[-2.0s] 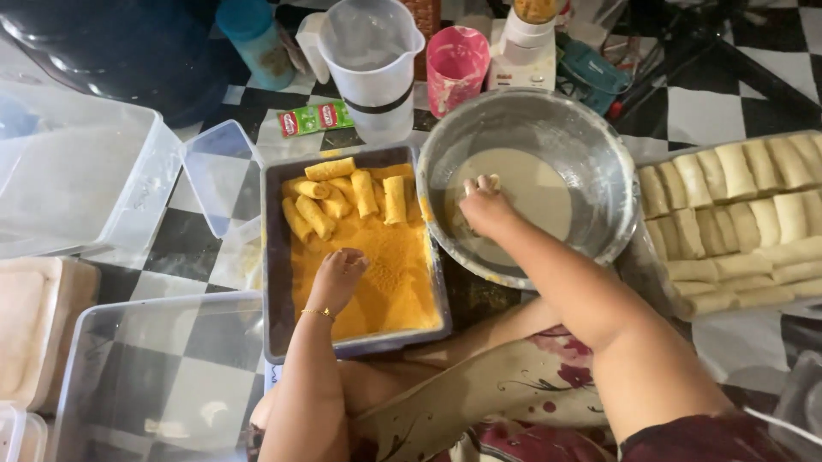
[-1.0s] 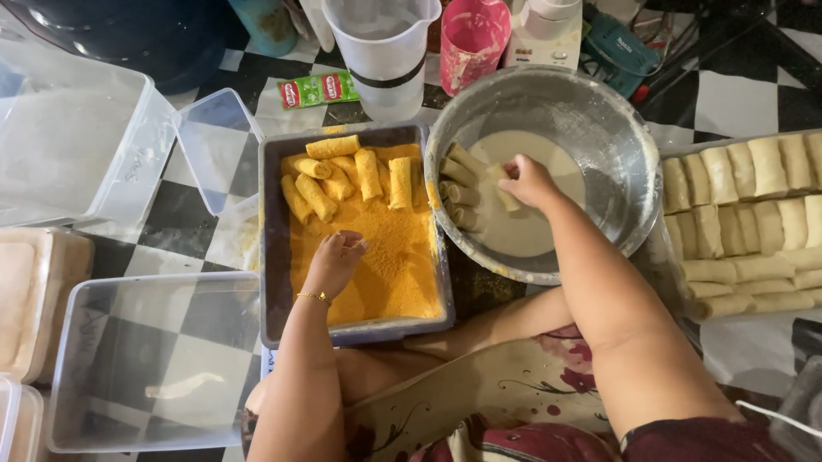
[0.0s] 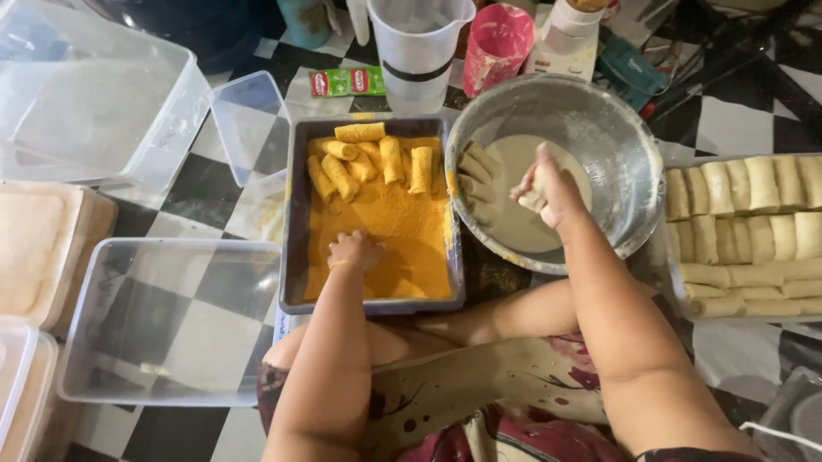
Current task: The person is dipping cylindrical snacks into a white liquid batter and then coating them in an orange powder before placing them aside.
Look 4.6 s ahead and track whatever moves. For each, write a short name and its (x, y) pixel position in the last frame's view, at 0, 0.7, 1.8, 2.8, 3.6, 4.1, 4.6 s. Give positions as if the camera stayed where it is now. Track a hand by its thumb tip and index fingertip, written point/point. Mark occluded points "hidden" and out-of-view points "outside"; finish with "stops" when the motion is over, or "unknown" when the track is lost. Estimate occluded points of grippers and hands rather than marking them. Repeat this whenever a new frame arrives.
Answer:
cylindrical snack roll: (534, 190) (419, 240) (419, 244) (346, 227) stops
cylindrical snack roll: (477, 189) (477, 189) (529, 179) (520, 168) (411, 246) (424, 254) (321, 214)
cylindrical snack roll: (483, 212) (483, 212) (483, 212) (483, 212) (476, 204) (521, 185) (523, 174)
left hand: (384, 244)/(360, 240) (397, 212)/(392, 230) (408, 218)/(389, 222) (422, 273)/(388, 245) (416, 231)/(389, 231) (426, 272)/(412, 254) (355, 214)/(318, 196)
right hand: (531, 155)/(528, 166) (480, 171)/(475, 163) (531, 179)/(532, 181) (502, 173)/(523, 146) (485, 206)/(480, 204) (524, 195)/(528, 186) (525, 162)/(520, 169)

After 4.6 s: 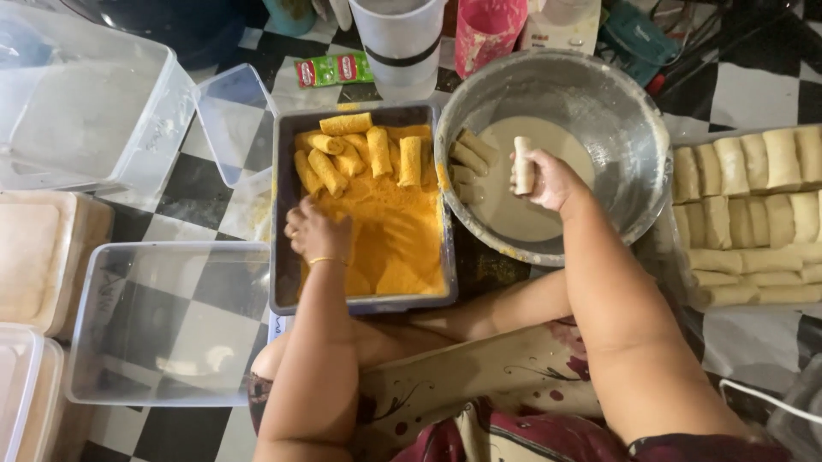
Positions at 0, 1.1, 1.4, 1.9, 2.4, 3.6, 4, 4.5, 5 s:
cylindrical snack roll: (523, 166) (413, 254) (397, 242) (409, 256) (321, 207) (324, 217) stops
cylindrical snack roll: (464, 176) (467, 178) (468, 178) (501, 154) (506, 160) (408, 247) (427, 261) (361, 190) (337, 165)
cylindrical snack roll: hidden hidden hidden (467, 175) (467, 175) (468, 169) (522, 160) (536, 158) (528, 153)
left hand: (350, 217)/(311, 201) (391, 222)/(390, 245) (410, 250)/(383, 229) (432, 260)/(412, 249) (348, 215)/(311, 198) (397, 216)/(383, 222) (414, 267)/(418, 246) (384, 209)/(362, 198) (433, 266)/(418, 234)
right hand: (522, 154)/(517, 161) (468, 179)/(463, 174) (467, 200)/(470, 182) (489, 154)/(500, 143) (494, 149)/(489, 159) (460, 180)/(470, 159) (520, 168)/(530, 166) (536, 144)/(531, 145) (513, 128)/(514, 137)

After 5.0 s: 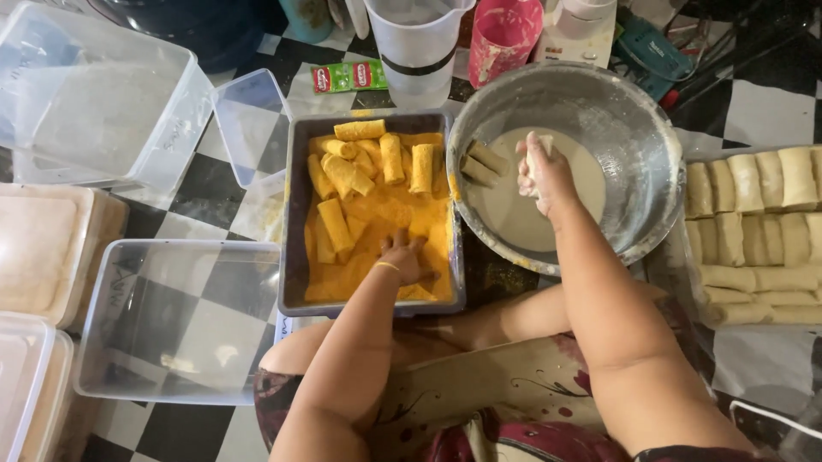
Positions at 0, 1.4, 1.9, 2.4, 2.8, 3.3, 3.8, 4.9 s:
cylindrical snack roll: (539, 164) (401, 254) (413, 256) (432, 257) (421, 229) hidden hidden hidden
cylindrical snack roll: (488, 158) (487, 158) (527, 134) (556, 168) (563, 176) (528, 174) (418, 243) (411, 234)
cylindrical snack roll: (479, 172) (479, 172) (479, 172) (479, 172) (479, 172) (479, 172) (474, 172) (557, 157)
left hand: (441, 272)/(426, 240) (396, 213)/(397, 230) (394, 214)/(392, 231) (432, 277)/(426, 255) (441, 246)/(426, 231) (399, 259)/(397, 255) (436, 258)/(418, 247) (404, 231)/(407, 225)
right hand: (525, 139)/(526, 149) (484, 173)/(488, 152) (528, 122)/(530, 115) (537, 168)/(543, 160) (589, 134)/(578, 134) (511, 184)/(529, 147) (470, 170)/(464, 166) (548, 136)/(544, 152)

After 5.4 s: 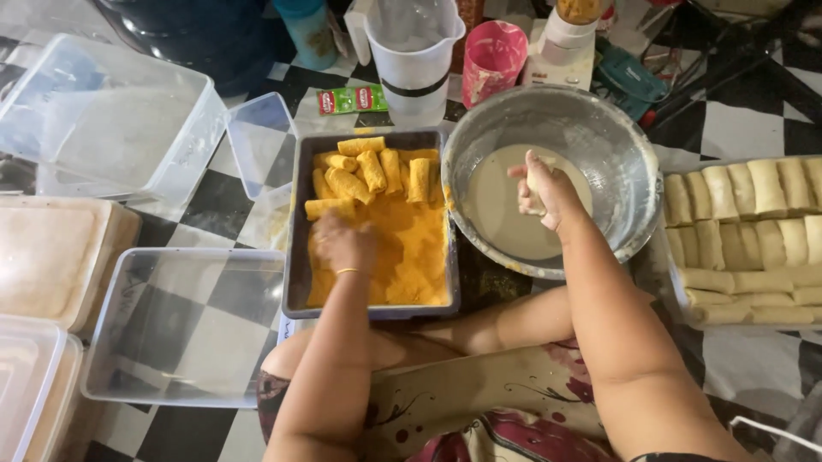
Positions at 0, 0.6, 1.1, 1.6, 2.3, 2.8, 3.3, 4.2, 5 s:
clear plastic measuring jug: (414, 59) (414, 59) (414, 59) (414, 59) (414, 59) (414, 59) (414, 59) (414, 59) (449, 61)
cylindrical snack roll: (533, 187) (426, 255) (407, 258) (410, 271) (354, 268) stops
left hand: (373, 224)/(334, 217) (410, 299)/(403, 267) (422, 255)/(397, 247) (427, 284)/(414, 270) (344, 231)/(354, 225) (342, 275)/(345, 252) (350, 201)/(361, 228) (356, 69)/(351, 97) (435, 85)/(397, 59)
right hand: (528, 154)/(518, 172) (432, 243)/(424, 243) (528, 191)/(528, 185) (522, 201)/(522, 197) (524, 197)/(523, 193) (522, 195)/(522, 190) (519, 191)/(519, 187) (512, 183)/(510, 181) (521, 178)/(520, 177)

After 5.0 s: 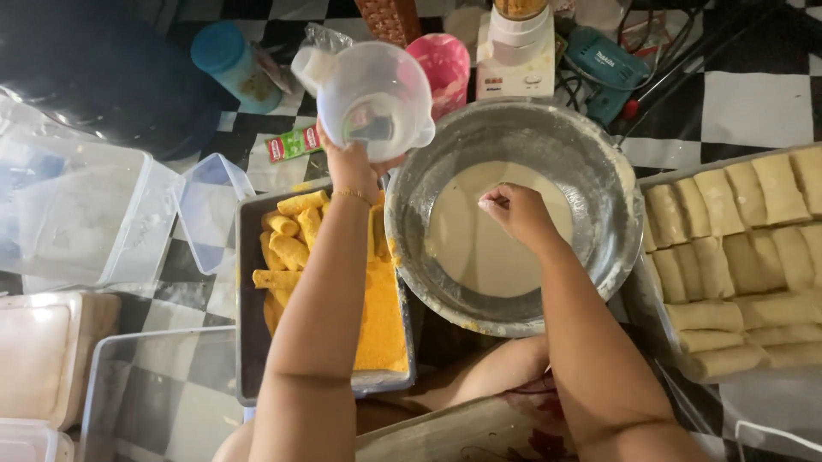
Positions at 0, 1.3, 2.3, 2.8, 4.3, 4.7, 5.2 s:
clear plastic measuring jug: (372, 103) (383, 123) (362, 103) (322, 102) (352, 110) stops
left hand: (358, 136)/(315, 114) (386, 182)/(357, 124) (350, 140)/(304, 112) (304, 134)/(285, 128) (386, 299)/(383, 295) (404, 302)/(392, 296) (342, 295)/(333, 272)
right hand: (485, 209)/(486, 206) (487, 209)/(486, 204) (477, 243)/(494, 219) (526, 219)/(545, 205) (490, 249)/(490, 222) (505, 251)/(505, 237) (512, 245)/(515, 232)

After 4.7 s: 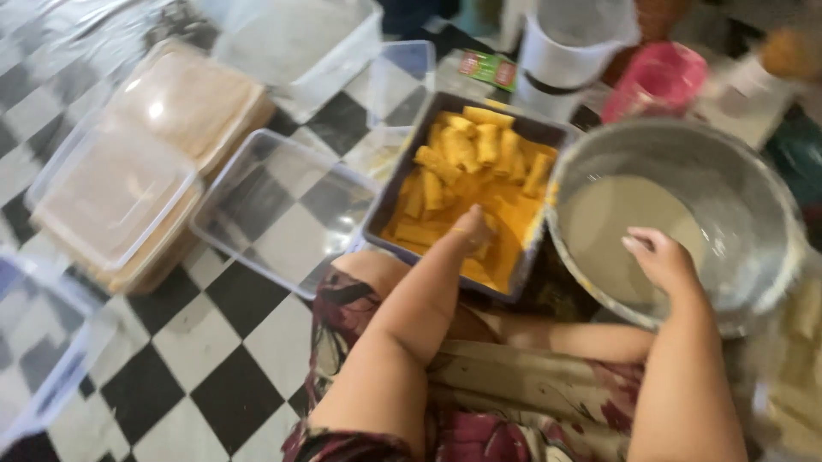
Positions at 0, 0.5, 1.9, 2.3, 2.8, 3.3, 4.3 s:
cylindrical snack roll: (416, 232) hidden (422, 228) (410, 196) (299, 247) (296, 258) hidden
left hand: (490, 242)/(477, 233) (461, 199)/(461, 177) (434, 235)/(432, 230) (411, 213)/(414, 190) (318, 254)/(317, 239) (327, 241)/(317, 231) (435, 169)/(437, 151)
right hand: (629, 244)/(632, 235) (628, 247)/(634, 239) (631, 250)/(641, 242) (629, 245)/(637, 238) (654, 255)/(651, 249) (620, 245)/(629, 245) (621, 251)/(626, 246)

